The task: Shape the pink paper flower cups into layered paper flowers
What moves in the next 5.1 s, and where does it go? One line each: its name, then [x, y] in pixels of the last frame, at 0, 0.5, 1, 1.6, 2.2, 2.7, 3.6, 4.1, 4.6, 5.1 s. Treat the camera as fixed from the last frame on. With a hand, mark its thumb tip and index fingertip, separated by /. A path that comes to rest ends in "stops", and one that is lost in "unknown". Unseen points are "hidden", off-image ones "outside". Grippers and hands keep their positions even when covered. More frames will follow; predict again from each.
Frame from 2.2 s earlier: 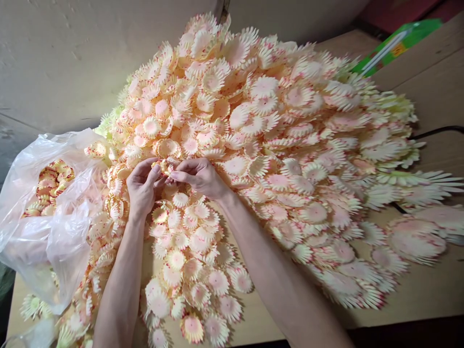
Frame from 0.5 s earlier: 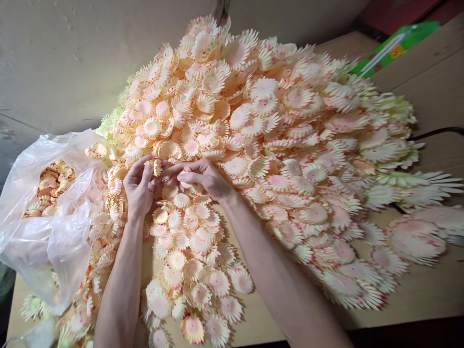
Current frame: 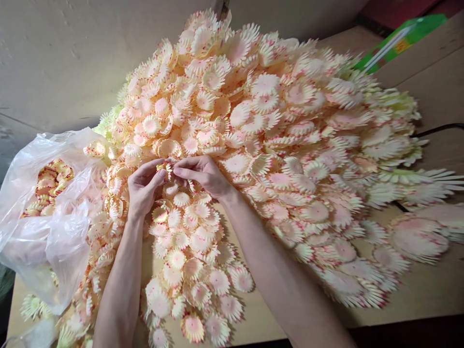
stack of pink paper flower cups: [167, 171] [167, 170] [167, 171] [169, 175] [167, 174] [167, 170] [159, 166] [170, 169] [177, 168] [168, 167]
left hand: [165, 173]/[162, 162] [167, 175]/[164, 163] [169, 176]/[167, 163] [177, 186]/[171, 165] [175, 184]/[169, 165] [166, 174]/[163, 166] [154, 164]/[151, 166] [164, 171]/[159, 166] [171, 181]/[161, 160] [169, 173]/[166, 162]

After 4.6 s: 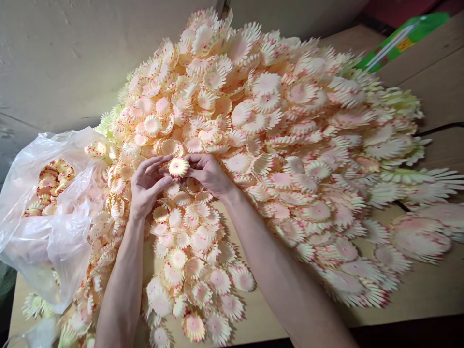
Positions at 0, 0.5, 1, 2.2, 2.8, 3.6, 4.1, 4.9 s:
stack of pink paper flower cups: [178, 167] [169, 166] [156, 163] [167, 168] stops
left hand: [172, 181]/[162, 159] [170, 173]/[167, 161] [155, 166]/[162, 169] [167, 177]/[166, 161] [173, 181]/[168, 163] [166, 173]/[165, 159] [168, 173]/[166, 174] [167, 172]/[164, 175]
right hand: [175, 173]/[179, 173] [172, 179]/[181, 176] [178, 193]/[191, 188] [178, 171]/[181, 176] [175, 176]/[174, 177] [180, 174]/[181, 174] [173, 179]/[174, 177] [175, 173]/[182, 185]

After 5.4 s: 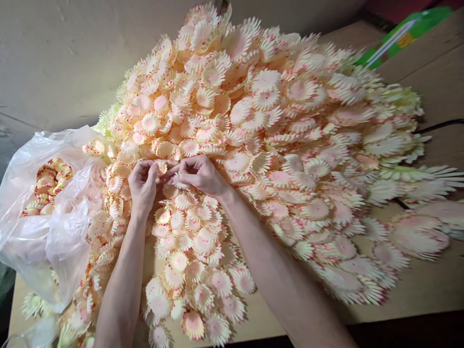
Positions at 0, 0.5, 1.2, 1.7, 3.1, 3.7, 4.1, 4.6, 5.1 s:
stack of pink paper flower cups: [161, 167] [169, 167] [177, 169] [163, 165] [170, 170] [168, 169] [160, 165] [165, 169] [165, 170]
pink paper flower cup: hidden hidden hidden hidden hidden hidden [174, 172] [173, 189] [173, 189]
left hand: [156, 163]/[155, 168] [170, 171]/[170, 169] [177, 185]/[171, 159] [166, 171]/[164, 159] [175, 183]/[170, 160] [173, 179]/[168, 161] [163, 170]/[161, 157] [171, 177]/[167, 160] [173, 180]/[166, 161]
right hand: [175, 178]/[186, 183] [171, 168]/[176, 180] [178, 170]/[189, 171] [172, 173]/[190, 167] [175, 172]/[173, 175] [177, 171]/[176, 173] [181, 174]/[184, 176] [171, 171]/[177, 178] [169, 171]/[178, 178]

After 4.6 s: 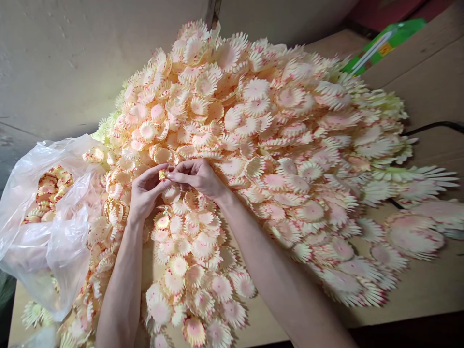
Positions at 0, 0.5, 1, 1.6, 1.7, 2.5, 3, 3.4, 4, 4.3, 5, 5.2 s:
stack of pink paper flower cups: [163, 175] [163, 175] [158, 171] [167, 178] [168, 178] [169, 179] [161, 172] [162, 174] [164, 173] [153, 170] [164, 174] [164, 174]
left hand: [169, 182]/[164, 166] [171, 185]/[164, 167] [162, 174]/[158, 161] [175, 190]/[167, 170] [174, 190]/[168, 170] [176, 192]/[170, 170] [164, 177]/[163, 166] [169, 181]/[164, 167] [168, 180]/[163, 165] [156, 172]/[153, 161] [168, 181]/[163, 165] [167, 180]/[165, 166]
right hand: [168, 177]/[175, 184] [167, 177]/[176, 183] [173, 175]/[183, 180] [174, 174]/[173, 179] [173, 176]/[172, 180] [173, 178]/[172, 181] [175, 174]/[176, 177] [173, 170]/[179, 183] [173, 177]/[180, 182] [180, 176]/[191, 172] [171, 176]/[182, 179] [173, 177]/[186, 180]

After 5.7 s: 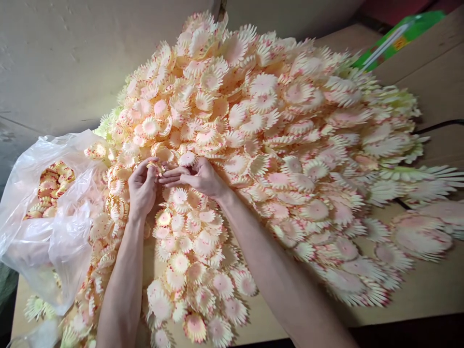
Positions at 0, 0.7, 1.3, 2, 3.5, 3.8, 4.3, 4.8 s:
stack of pink paper flower cups: [154, 168] [169, 175] [170, 174] [169, 172] [168, 171] [167, 173] [167, 171] [159, 173]
left hand: [155, 166]/[158, 160] [178, 186]/[171, 166] [178, 187]/[171, 166] [170, 176]/[165, 165] [170, 174]/[167, 169] [166, 172]/[163, 167] [168, 174]/[165, 178] [161, 168]/[159, 171]
right hand: [176, 180]/[187, 182] [174, 177]/[171, 177] [175, 176]/[174, 176] [179, 176]/[180, 180] [174, 179]/[174, 181] [172, 178]/[173, 180] [173, 177]/[173, 179] [181, 176]/[182, 180]

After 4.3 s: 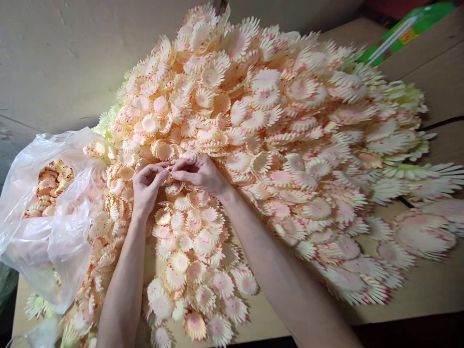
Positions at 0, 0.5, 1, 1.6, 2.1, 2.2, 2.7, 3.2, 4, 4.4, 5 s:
stack of pink paper flower cups: [167, 169] [158, 171] [166, 164] [162, 169] [155, 167] [155, 165] [166, 173] [170, 171] [161, 171] [154, 168] [169, 172]
left hand: [168, 172]/[165, 176] [160, 166]/[159, 170] [163, 171]/[160, 158] [169, 178]/[164, 162] [155, 164]/[160, 160] [158, 168]/[157, 156] [176, 186]/[168, 164] [167, 175]/[163, 164] [170, 183]/[160, 161] [155, 169]/[156, 158] [167, 180]/[166, 164]
right hand: [172, 175]/[172, 177] [181, 174]/[182, 178] [170, 171]/[183, 163] [166, 173]/[171, 177] [172, 181]/[165, 180] [173, 177]/[168, 177] [168, 171]/[172, 179] [175, 172]/[178, 176] [166, 178]/[175, 172] [181, 181]/[176, 174] [171, 170]/[171, 174]

